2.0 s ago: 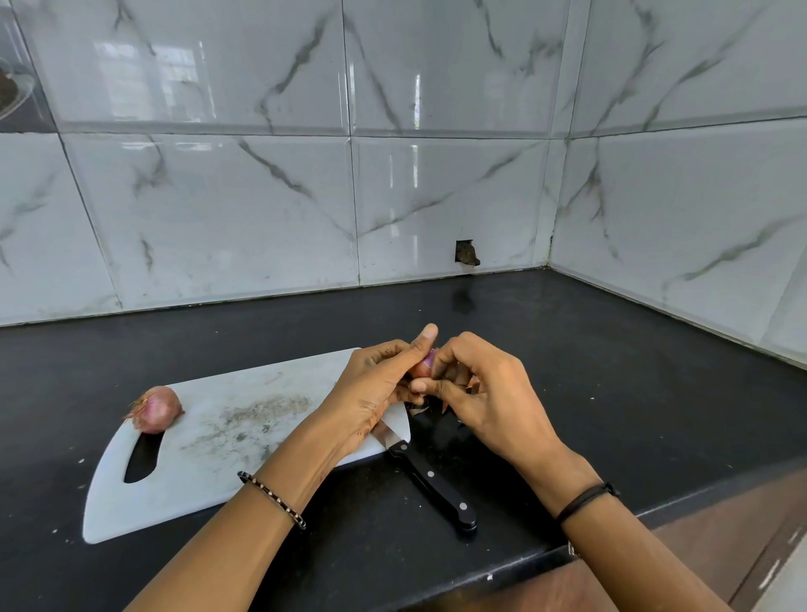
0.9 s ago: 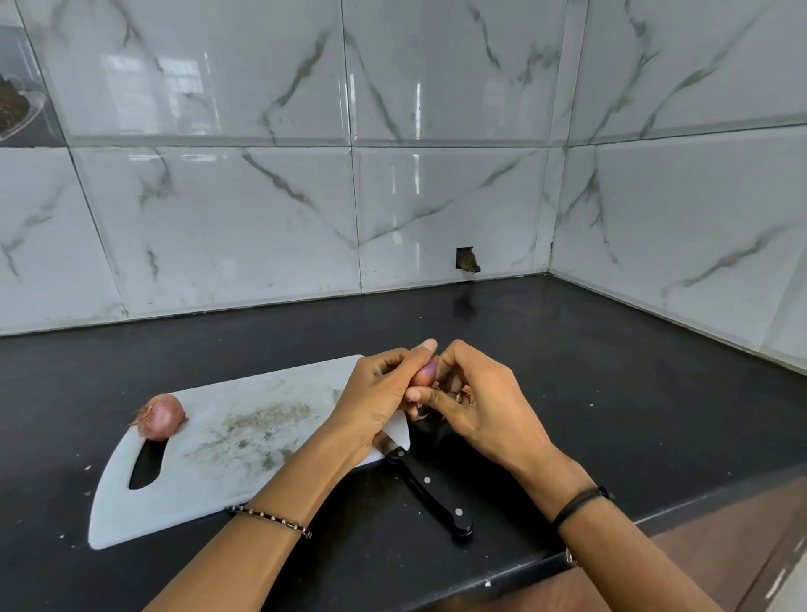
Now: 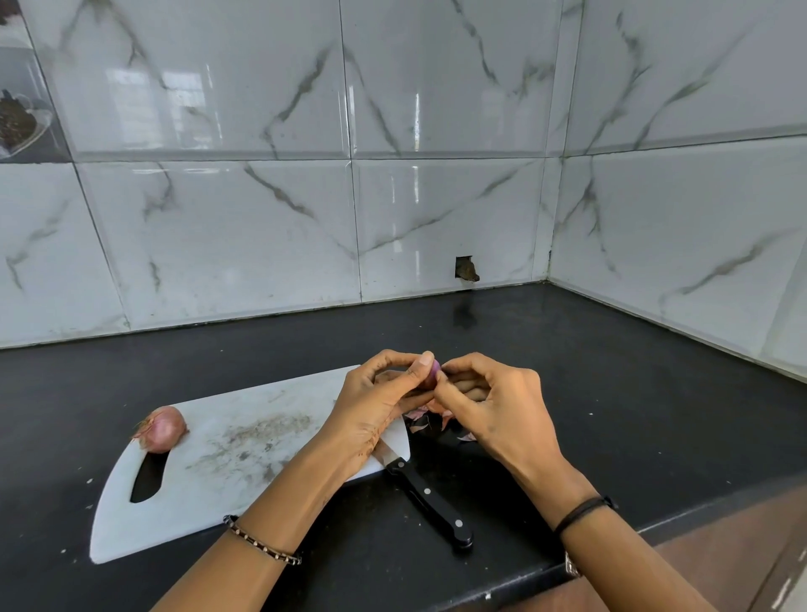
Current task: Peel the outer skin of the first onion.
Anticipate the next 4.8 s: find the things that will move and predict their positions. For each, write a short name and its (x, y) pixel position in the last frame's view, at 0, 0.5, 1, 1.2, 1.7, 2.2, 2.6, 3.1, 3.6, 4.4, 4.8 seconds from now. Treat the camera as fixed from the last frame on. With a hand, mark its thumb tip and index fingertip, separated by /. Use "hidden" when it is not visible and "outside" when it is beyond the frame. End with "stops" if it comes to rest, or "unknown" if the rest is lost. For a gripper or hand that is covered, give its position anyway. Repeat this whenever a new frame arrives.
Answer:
left hand: (430, 360)/(430, 364) (425, 362)/(426, 360) (422, 364)/(428, 365) (426, 366)/(426, 364) (420, 367)/(434, 363) (417, 356)/(433, 350) (412, 347)/(437, 349) (423, 360)/(440, 353) (423, 359)/(440, 352) (418, 357)/(434, 349) (427, 361)/(440, 353)
right hand: (439, 379)/(439, 375) (438, 376)/(438, 373) (433, 379)/(435, 374) (437, 380)/(435, 377) (450, 374)/(457, 381) (449, 379)/(447, 379) (432, 378)/(437, 362) (424, 396)/(433, 390) (422, 393)/(435, 375) (425, 386)/(433, 365) (433, 390)/(432, 386)

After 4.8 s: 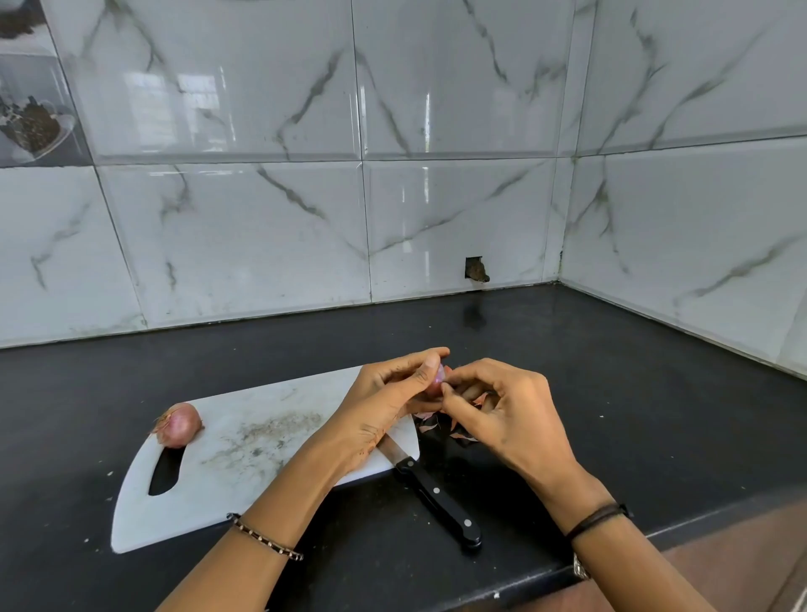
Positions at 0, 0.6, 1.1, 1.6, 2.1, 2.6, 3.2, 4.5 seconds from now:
right hand: (443, 391)/(442, 386) (446, 394)/(456, 390) (442, 391)/(440, 381) (433, 399)/(453, 399) (432, 387)/(447, 367) (435, 388)/(445, 371) (434, 388)/(448, 368) (451, 373)/(453, 372)

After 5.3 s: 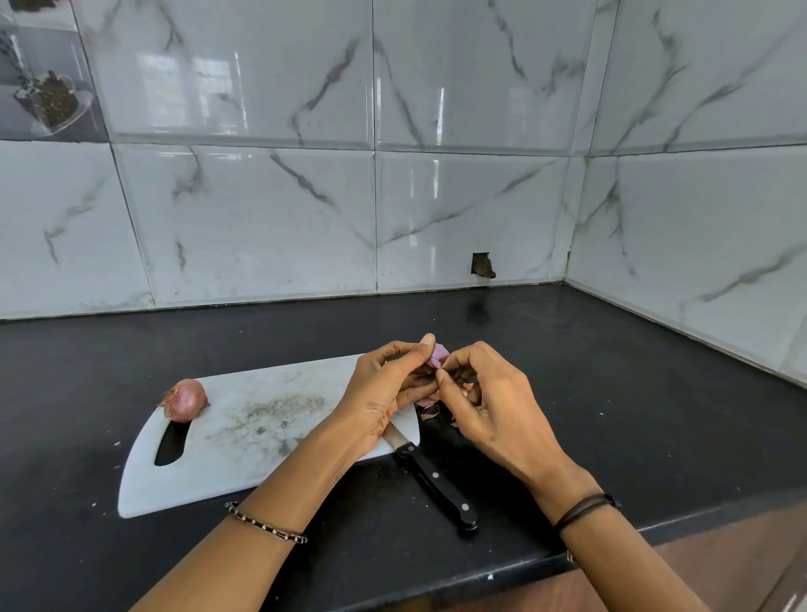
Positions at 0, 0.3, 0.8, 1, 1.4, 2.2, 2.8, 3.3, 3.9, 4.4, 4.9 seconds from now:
left hand: (435, 338)/(440, 351) (436, 341)/(444, 352) (428, 335)/(443, 353) (431, 338)/(441, 353) (439, 346)/(441, 355) (420, 336)/(439, 360) (414, 350)/(443, 355) (422, 354)/(449, 343) stops
right hand: (440, 374)/(441, 373) (455, 360)/(458, 363) (462, 358)/(472, 368) (466, 370)/(465, 368) (451, 358)/(453, 358) (478, 358)/(483, 365) (457, 361)/(453, 374) (433, 377)/(454, 358) (436, 377)/(451, 364) (436, 376)/(455, 356) (435, 374)/(456, 365)

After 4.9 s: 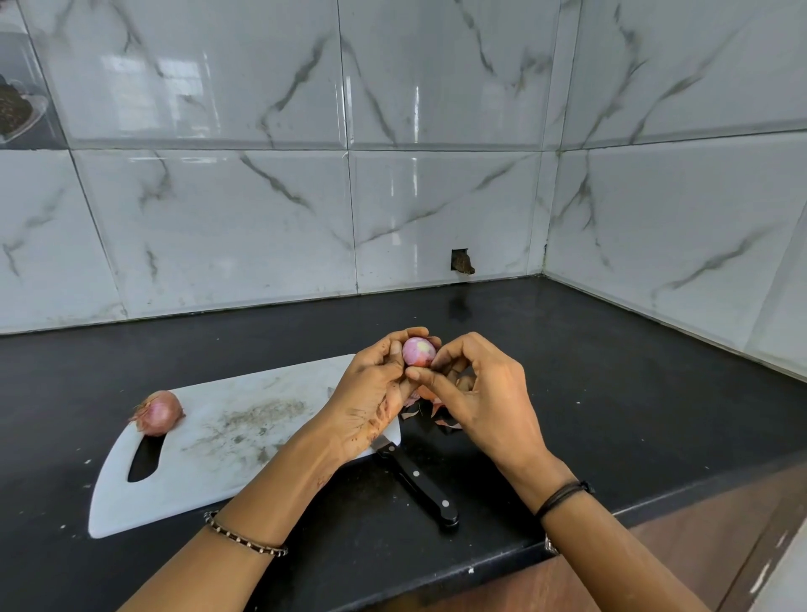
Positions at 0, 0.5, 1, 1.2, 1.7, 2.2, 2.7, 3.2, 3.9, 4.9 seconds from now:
small red onion: (419, 352) (421, 351) (416, 360) (415, 360) (412, 360) (418, 362) (411, 355) (409, 353) (396, 365) (399, 378)
left hand: (405, 353)/(428, 337) (404, 342)/(429, 336) (401, 340)/(430, 345) (399, 340)/(430, 345) (398, 341)/(423, 345) (411, 342)/(429, 355) (397, 332)/(423, 356) (408, 334)/(419, 344) (399, 318)/(411, 381) (404, 333)/(416, 391)
right hand: (413, 373)/(433, 363) (417, 369)/(433, 350) (424, 370)/(429, 366) (427, 370)/(434, 361) (427, 374)/(423, 363) (425, 381)/(432, 378) (437, 363)/(448, 371) (443, 361)/(440, 358) (421, 370)/(414, 357) (419, 380)/(417, 374)

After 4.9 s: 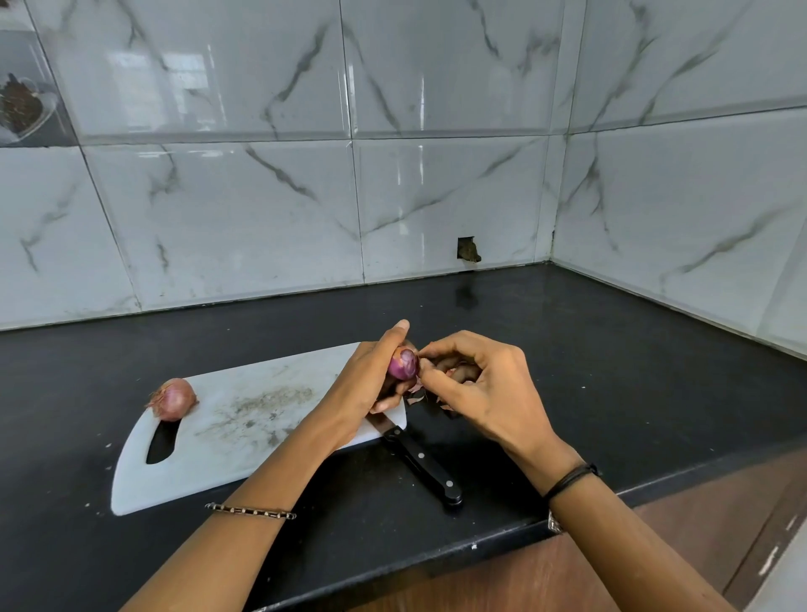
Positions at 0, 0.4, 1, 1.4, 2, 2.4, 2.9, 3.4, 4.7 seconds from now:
small red onion: (403, 363) (406, 367) (414, 350) (422, 336) (418, 340) (417, 335) (415, 337) (423, 350) (414, 357)
left hand: (408, 320)/(421, 376) (408, 322)/(419, 379) (410, 321)/(433, 343) (415, 337)/(429, 320) (420, 350)/(426, 323) (416, 347)/(422, 321) (418, 349)/(421, 321) (424, 368)/(431, 335) (415, 376)/(423, 343)
right hand: (423, 365)/(421, 360) (421, 368)/(419, 359) (436, 348)/(433, 350) (421, 351)/(437, 336) (422, 356)/(431, 347) (421, 354)/(440, 340) (432, 350)/(432, 341) (426, 361)/(436, 366) (425, 365)/(429, 364)

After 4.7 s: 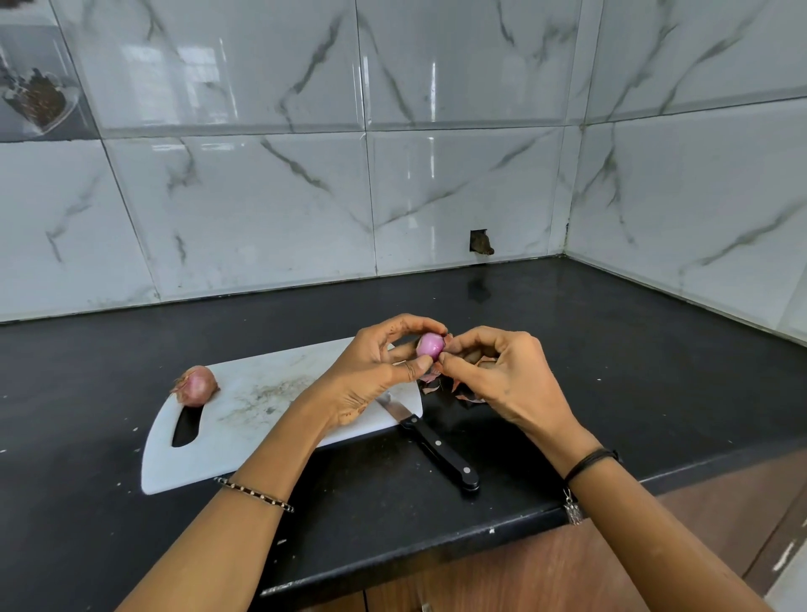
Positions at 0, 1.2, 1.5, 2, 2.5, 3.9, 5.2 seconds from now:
right hand: (442, 355)/(445, 354) (446, 343)/(445, 337) (443, 349)/(443, 347) (432, 356)/(444, 358) (441, 346)/(444, 326) (436, 353)/(440, 345) (444, 355)/(444, 348)

